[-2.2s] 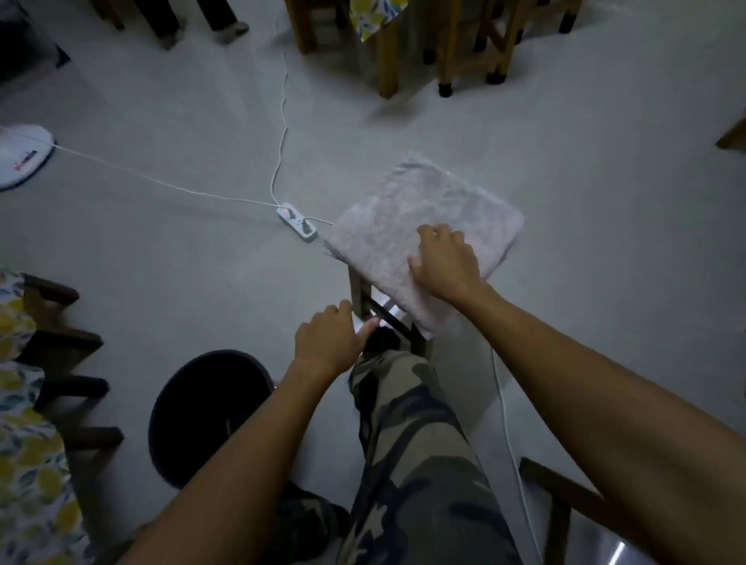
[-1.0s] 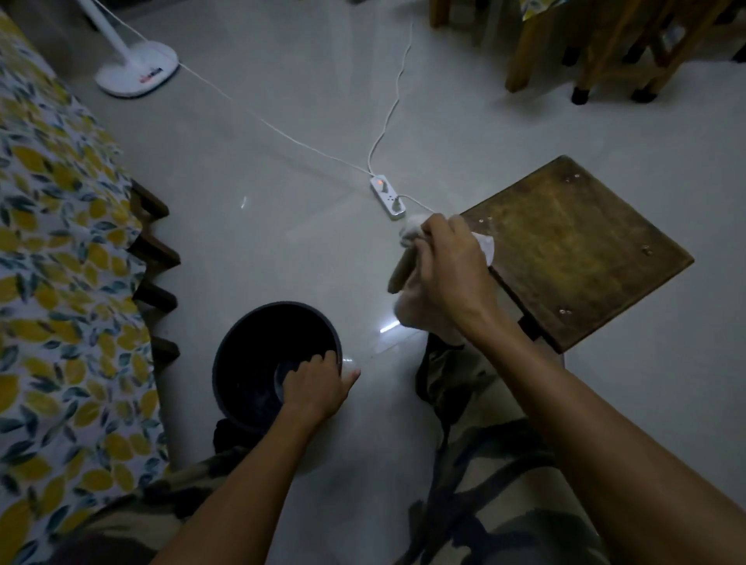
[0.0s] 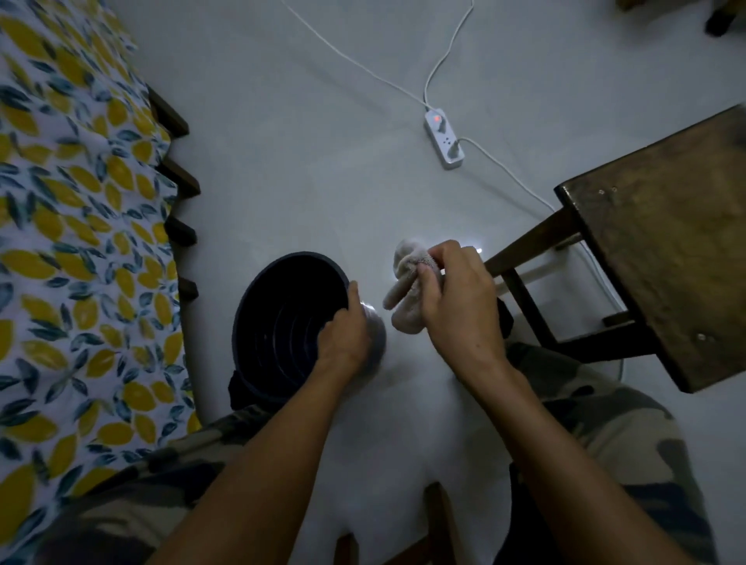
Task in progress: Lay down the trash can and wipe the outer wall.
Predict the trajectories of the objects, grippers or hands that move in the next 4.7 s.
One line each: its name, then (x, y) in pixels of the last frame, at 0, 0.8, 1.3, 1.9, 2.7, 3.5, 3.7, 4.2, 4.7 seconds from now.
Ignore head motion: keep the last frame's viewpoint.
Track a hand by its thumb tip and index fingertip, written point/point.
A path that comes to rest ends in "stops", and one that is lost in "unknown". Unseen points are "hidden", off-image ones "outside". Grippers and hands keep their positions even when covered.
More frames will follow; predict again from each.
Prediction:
pale pink towel: (410, 285) (406, 282) (332, 303) (375, 296) (346, 297) (390, 315) (394, 318) (393, 314) (359, 298)
black plastic trash can: (301, 328) (351, 315) (344, 311) (334, 318) (347, 322) (350, 320) (351, 318) (338, 295) (342, 329)
left hand: (355, 328)/(353, 280) (310, 347)/(292, 303) (333, 346)/(295, 274) (339, 361)/(298, 293) (346, 387)/(307, 319) (339, 290)/(287, 275) (338, 277)/(290, 261) (331, 332)/(297, 297) (346, 341)/(297, 286)
right hand: (424, 262)/(426, 259) (424, 265)/(425, 261) (333, 310)/(332, 302) (349, 272)/(352, 260) (326, 312)/(313, 291) (397, 270)/(396, 267) (411, 275)/(409, 270) (405, 283)/(405, 276) (336, 334)/(330, 314)

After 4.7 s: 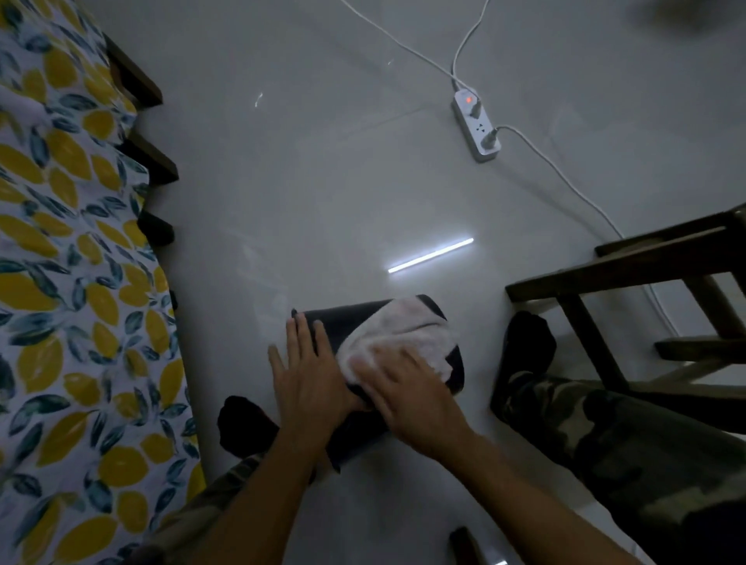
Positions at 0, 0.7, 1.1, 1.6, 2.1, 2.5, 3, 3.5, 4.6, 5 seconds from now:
pale pink towel: (399, 335) (385, 342) (407, 344) (416, 336) (419, 361) (433, 342) (393, 327) (392, 311) (376, 315) (442, 358)
black plastic trash can: (371, 370) (367, 377) (359, 375) (360, 381) (353, 350) (358, 309) (363, 341) (356, 343) (365, 352) (374, 351)
left hand: (380, 391)/(313, 315) (384, 422)/(311, 341) (382, 413)/(310, 333) (391, 433)/(313, 356) (356, 338)/(281, 299) (338, 395)/(300, 350) (363, 366)/(308, 290) (367, 383)/(301, 302) (384, 417)/(315, 335) (395, 419)/(326, 353)
right hand: (369, 386)/(359, 356) (356, 376)/(346, 346) (365, 401)/(361, 359) (391, 389)/(386, 353) (430, 306)/(429, 302) (440, 325)/(443, 315) (377, 384)/(377, 345) (374, 287)/(377, 267) (356, 309)/(352, 302) (456, 317)/(452, 307)

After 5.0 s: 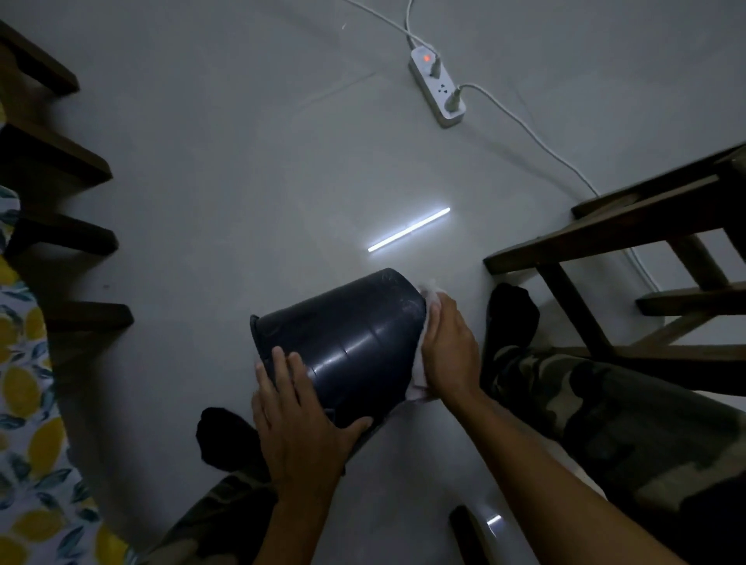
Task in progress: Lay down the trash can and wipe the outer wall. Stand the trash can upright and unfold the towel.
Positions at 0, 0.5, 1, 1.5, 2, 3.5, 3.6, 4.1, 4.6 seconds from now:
pale pink towel: (422, 350) (428, 359) (447, 369) (414, 371) (398, 367) (453, 441) (443, 465) hidden hidden
black plastic trash can: (347, 352) (342, 343) (347, 347) (363, 385) (393, 420) (324, 372) (318, 382) (324, 392) (324, 392)
left hand: (378, 421)/(295, 360) (303, 331)/(278, 313) (335, 391)/(260, 384) (358, 436)/(273, 402) (358, 433)/(337, 414) (414, 427)/(404, 419) (402, 418)/(398, 425) unknown
right hand: (432, 305)/(428, 292) (454, 310)/(444, 315) (478, 324)/(463, 317) (429, 343)/(423, 326) (380, 420)/(368, 384) (473, 393)/(458, 357) (468, 417)/(450, 379) unknown

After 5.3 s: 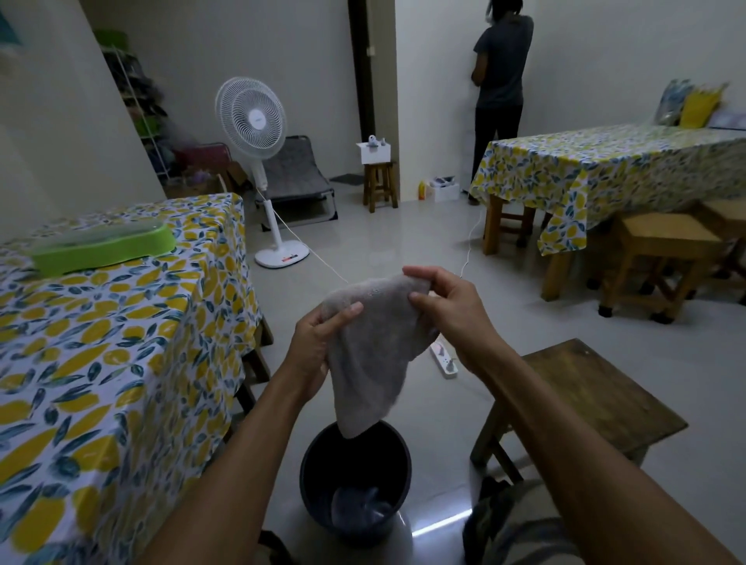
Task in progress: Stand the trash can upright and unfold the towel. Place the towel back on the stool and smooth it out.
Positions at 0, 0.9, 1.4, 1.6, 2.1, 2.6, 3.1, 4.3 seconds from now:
pale pink towel: (373, 347) (404, 382) (482, 357) (507, 358) (540, 373) (585, 401) (575, 404) (578, 413)
left hand: (362, 311)/(364, 301) (430, 322)/(426, 297) (433, 299)/(438, 298) (452, 299)/(457, 300) (488, 299)/(472, 316) (571, 324)/(560, 316) (578, 382)/(573, 359) (610, 365)/(597, 342)
right hand: (414, 295)/(404, 270) (432, 312)/(416, 279) (555, 313)/(552, 299) (593, 335)/(595, 327) (611, 362)/(609, 347) (677, 392)/(679, 382) (584, 401)/(601, 388) (615, 388)/(631, 381)

